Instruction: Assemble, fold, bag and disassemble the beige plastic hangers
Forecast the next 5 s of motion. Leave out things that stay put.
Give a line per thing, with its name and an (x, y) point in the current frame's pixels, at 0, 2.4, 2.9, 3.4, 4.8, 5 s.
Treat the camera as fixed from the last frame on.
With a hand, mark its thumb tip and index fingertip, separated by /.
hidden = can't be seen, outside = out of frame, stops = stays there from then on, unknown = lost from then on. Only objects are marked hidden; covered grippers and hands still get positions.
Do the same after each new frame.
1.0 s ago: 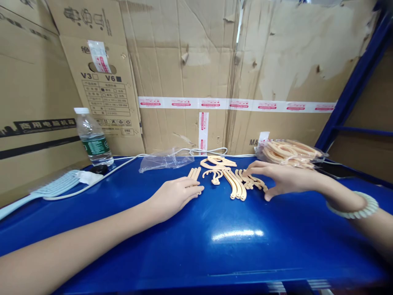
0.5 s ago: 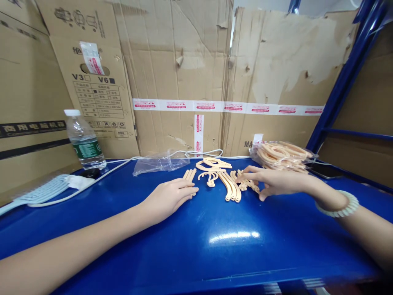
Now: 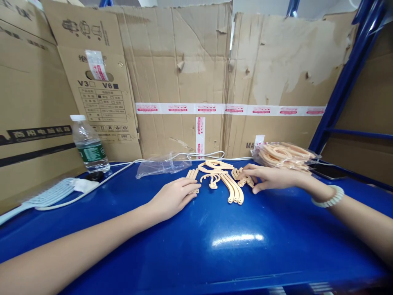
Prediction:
beige folding plastic hanger: (216, 166) (216, 185) (212, 199) (208, 191) (197, 240) (196, 239)
beige hanger end piece: hidden hidden hidden (225, 178) (256, 240) (254, 192)
right hand: (249, 190)/(237, 181) (226, 186)/(220, 174) (225, 195)/(214, 171) (231, 182)/(236, 187) (227, 223)/(220, 225) unknown

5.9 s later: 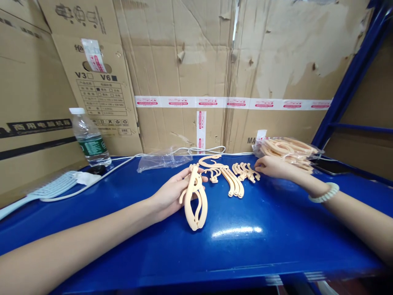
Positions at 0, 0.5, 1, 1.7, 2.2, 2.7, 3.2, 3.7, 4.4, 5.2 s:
beige folding plastic hanger: (195, 199) (196, 199) (195, 198) (201, 199) (195, 190) (196, 191) (196, 192) (195, 193) (202, 197) (206, 186)
curved beige hanger arm: hidden hidden hidden (231, 181) (244, 172) (244, 188) (242, 187) (237, 178) stops
beige hanger end piece: hidden hidden hidden hidden hidden hidden hidden hidden (204, 179) (239, 194)
left hand: (200, 176)/(202, 171) (195, 177)/(201, 169) (191, 173)/(201, 171) (206, 186)/(209, 190) (197, 178)/(202, 185) (197, 179)/(203, 185) (201, 187)/(202, 183) (202, 189)/(202, 183) (208, 196)/(208, 182) (199, 190)/(208, 180)
right hand: (254, 170)/(252, 172) (245, 178)/(240, 178) (219, 215)/(206, 213) (222, 209)/(223, 214) (246, 175)/(244, 178) (252, 188)/(245, 193) (251, 192)/(246, 196) (243, 215)/(222, 195) (226, 220)/(206, 204) (227, 182)/(225, 181)

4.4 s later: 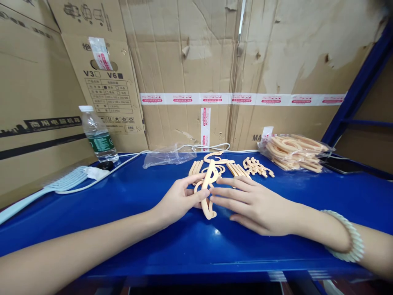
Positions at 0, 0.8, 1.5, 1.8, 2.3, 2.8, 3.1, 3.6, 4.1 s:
beige folding plastic hanger: (208, 192) (211, 181) (205, 204) (201, 209) (199, 200) (207, 193) (209, 197) (218, 216) (218, 224)
beige hanger end piece: (209, 175) (244, 189) (235, 198) (230, 192) (259, 158) hidden hidden hidden hidden
left hand: (214, 191)/(213, 177) (204, 185)/(213, 175) (218, 197)/(206, 198) (215, 190)/(209, 197) (203, 176)/(206, 175) (205, 176)/(203, 175) (205, 177)/(199, 172) (220, 221)/(217, 215) (215, 224)/(209, 230)
right hand: (231, 214)/(211, 199) (233, 178)/(231, 176) (222, 199)/(234, 213) (229, 194)/(237, 207) (258, 159)/(254, 163) (238, 200)/(223, 185) (229, 216)/(221, 208) (226, 226)/(220, 217) (223, 236)/(224, 229)

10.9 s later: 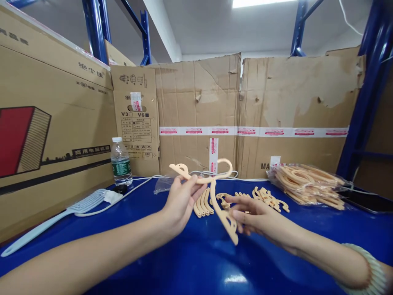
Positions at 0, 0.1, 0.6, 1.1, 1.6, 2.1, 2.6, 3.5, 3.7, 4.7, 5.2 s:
beige folding plastic hanger: (210, 184) (213, 202) (205, 193) (212, 202) (218, 248) (210, 270) (209, 264) (212, 230) (214, 231) (212, 227) (213, 223)
beige hanger end piece: (230, 228) (239, 247) (226, 224) (241, 185) (254, 206) (263, 232) (284, 263) (278, 191) hidden hidden hidden
curved beige hanger arm: hidden hidden hidden hidden hidden hidden hidden (223, 226) (224, 229) (262, 210) (242, 197)
beige hanger end piece: (180, 170) (182, 181) (172, 182) (181, 183) hidden hidden hidden hidden hidden hidden hidden
left hand: (196, 178)/(192, 177) (196, 188)/(193, 186) (189, 187)/(186, 186) (194, 191)/(194, 190) (226, 217)/(224, 231) (226, 238)/(228, 258) (230, 235)/(226, 256) (214, 210)/(218, 203) (216, 212)/(220, 203) (216, 208)/(217, 231) (217, 217)/(221, 228)
right hand: (232, 209)/(223, 203) (232, 210)/(228, 212) (225, 235)/(229, 233) (245, 195)/(248, 203) (237, 222)/(240, 221) (241, 235)/(234, 244) (246, 241)/(234, 245) (274, 191)/(273, 189) (252, 202)/(249, 195) (243, 236)/(242, 244) (244, 212)/(237, 214)

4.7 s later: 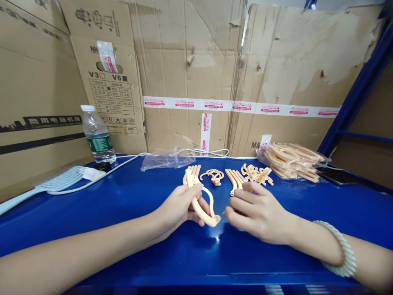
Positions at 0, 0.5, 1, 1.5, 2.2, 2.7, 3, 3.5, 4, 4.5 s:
beige folding plastic hanger: (201, 200) (202, 196) (202, 195) (206, 194) (211, 199) (207, 198) (209, 204) (210, 208) (194, 208) (207, 203)
curved beige hanger arm: (258, 181) (234, 171) (228, 176) stops
beige hanger end piece: hidden hidden hidden (208, 177) (219, 200) (237, 205) (244, 222) (240, 222) (241, 204) (255, 168)
left hand: (206, 182)/(206, 203) (206, 191)/(210, 200) (206, 194)/(206, 192) (214, 193)/(214, 189) (210, 193)/(214, 191) (204, 196)/(213, 190) (206, 206)/(207, 207) (208, 209)/(204, 212) (205, 183)/(206, 189) (207, 181)/(202, 181)
right hand: (232, 207)/(230, 214) (233, 185)/(226, 187) (230, 192)/(225, 191) (226, 223)/(213, 206) (235, 186)/(222, 183) (226, 194)/(220, 200) (221, 204)/(220, 219) (221, 214)/(232, 230) (233, 185)/(229, 198) (255, 167)/(250, 173)

